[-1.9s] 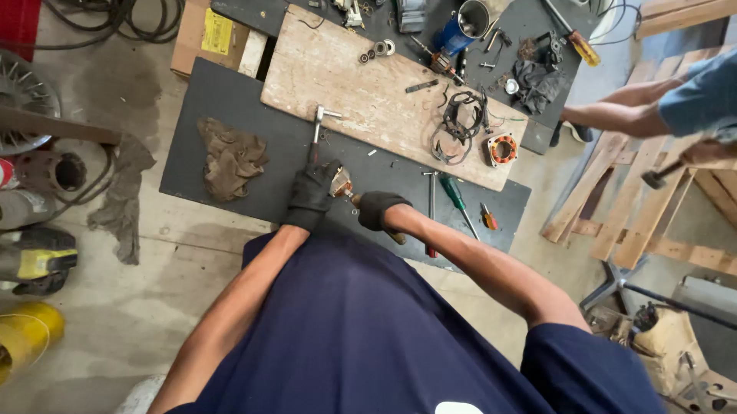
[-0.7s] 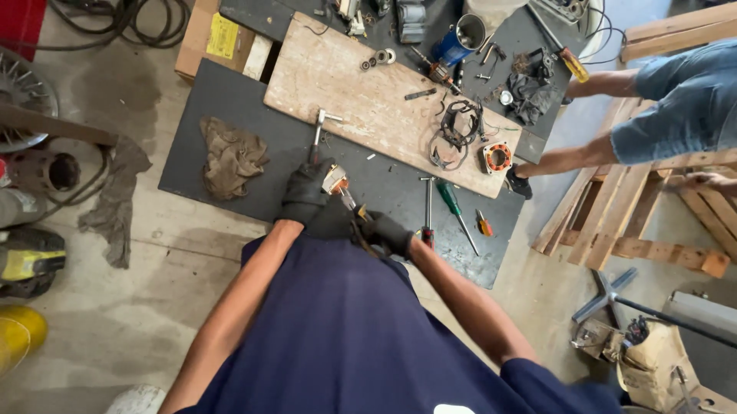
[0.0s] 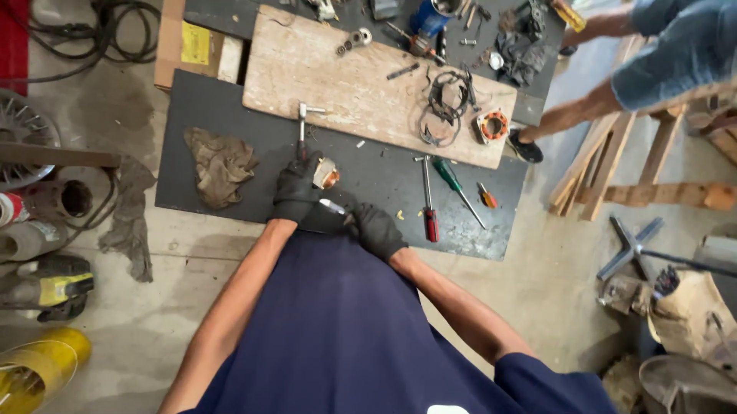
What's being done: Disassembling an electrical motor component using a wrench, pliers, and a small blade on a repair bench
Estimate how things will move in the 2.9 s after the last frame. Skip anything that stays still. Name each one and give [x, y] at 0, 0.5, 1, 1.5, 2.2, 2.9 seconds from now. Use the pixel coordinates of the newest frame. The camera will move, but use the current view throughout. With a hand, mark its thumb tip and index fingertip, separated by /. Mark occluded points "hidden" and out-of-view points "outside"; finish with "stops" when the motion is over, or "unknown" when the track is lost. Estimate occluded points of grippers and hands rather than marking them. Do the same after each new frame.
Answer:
cutting pliers: [347, 215] [359, 209] [357, 201] [346, 197] [357, 194] [346, 191]
right hand: [345, 224]/[350, 210] [357, 214]/[363, 208] [364, 213]/[362, 202] [344, 213]/[351, 198] [359, 204]/[363, 175] [353, 206]/[346, 182]

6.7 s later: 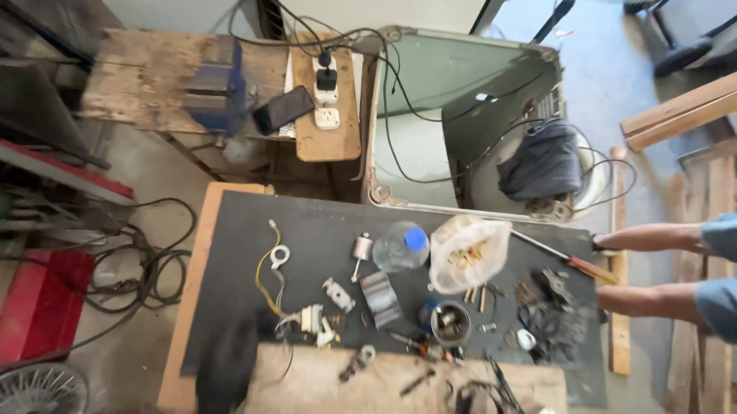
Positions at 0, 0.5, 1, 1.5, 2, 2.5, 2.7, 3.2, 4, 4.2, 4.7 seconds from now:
left hand: [259, 321]/[248, 310] outside outside outside outside outside outside outside outside outside outside

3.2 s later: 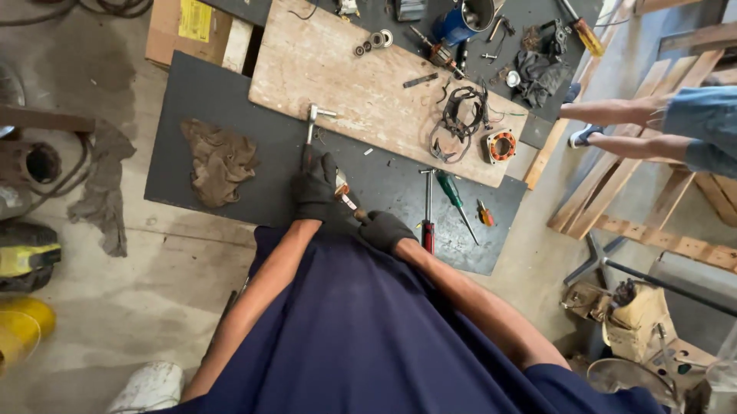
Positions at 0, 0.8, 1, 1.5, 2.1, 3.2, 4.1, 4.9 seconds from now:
motor stator with copper windings: [340, 183] [340, 186] [343, 189] [351, 193] [364, 184] [331, 182] stops
cutting pliers: [359, 214] [366, 217] [366, 217] [378, 221] [376, 214] [406, 236] stops
left hand: [328, 156]/[324, 167] [329, 156]/[321, 165] [334, 158]/[326, 168] [341, 161]/[330, 175] [355, 161]/[348, 129] [369, 215]/[364, 197] [369, 212]/[372, 209] [378, 225]/[378, 212]
right hand: [356, 225]/[363, 223] [359, 228]/[365, 207] [359, 227]/[365, 206] [356, 226]/[363, 200] [363, 213]/[369, 213] [381, 226]/[395, 189] [391, 225]/[377, 217] [382, 192]/[375, 181]

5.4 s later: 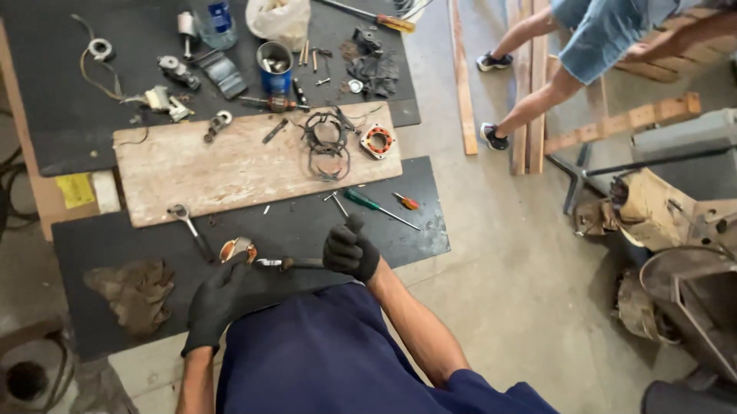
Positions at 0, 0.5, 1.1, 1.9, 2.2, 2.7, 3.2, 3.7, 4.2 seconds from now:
left hand: [244, 267]/[245, 254] [239, 268]/[242, 259] [237, 256]/[236, 246] [315, 291]/[313, 279] [307, 289]/[303, 283] [314, 293]/[312, 290] [291, 281]/[295, 277] [198, 276]/[191, 271] [202, 250]/[204, 254]
right hand: [343, 217]/[345, 237] [340, 224]/[332, 229] [278, 221]/[278, 211] [288, 236]/[299, 220] [283, 234]/[297, 221] [268, 240]/[286, 216] [287, 274]/[290, 234] [291, 280]/[288, 254] [299, 278]/[289, 261]

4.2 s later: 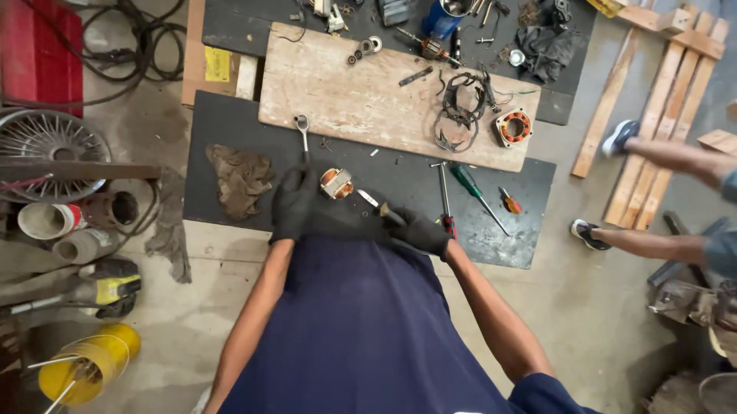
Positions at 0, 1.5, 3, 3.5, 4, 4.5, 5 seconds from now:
cutting pliers: [383, 209] [356, 210] [366, 214] [359, 215] [369, 212] [367, 220] [399, 201]
left hand: [315, 170]/[312, 173] [347, 169]/[342, 173] [343, 169]/[338, 173] [344, 172]/[337, 175] [338, 171]/[334, 176] [341, 172]/[333, 174] [331, 176]/[334, 169]
right hand: [386, 233]/[381, 213] [354, 229]/[367, 229] [362, 225]/[364, 234] [353, 233]/[361, 220] [373, 218]/[376, 194] [365, 234]/[363, 219] [391, 211]/[399, 192]

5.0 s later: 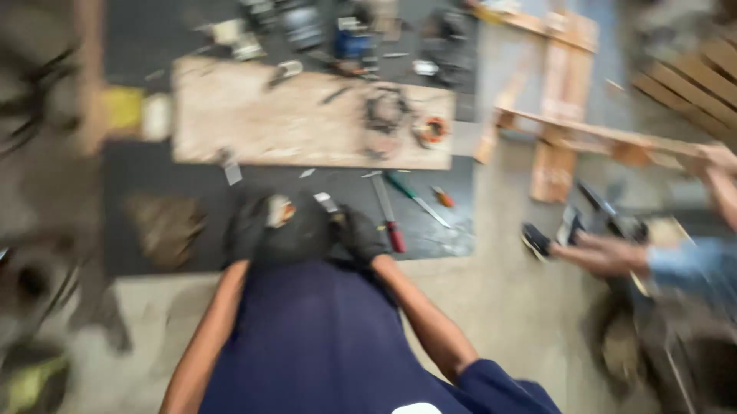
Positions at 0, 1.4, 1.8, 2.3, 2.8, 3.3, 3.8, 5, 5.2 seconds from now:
left hand: [265, 203]/[267, 195] [270, 205]/[264, 216] stops

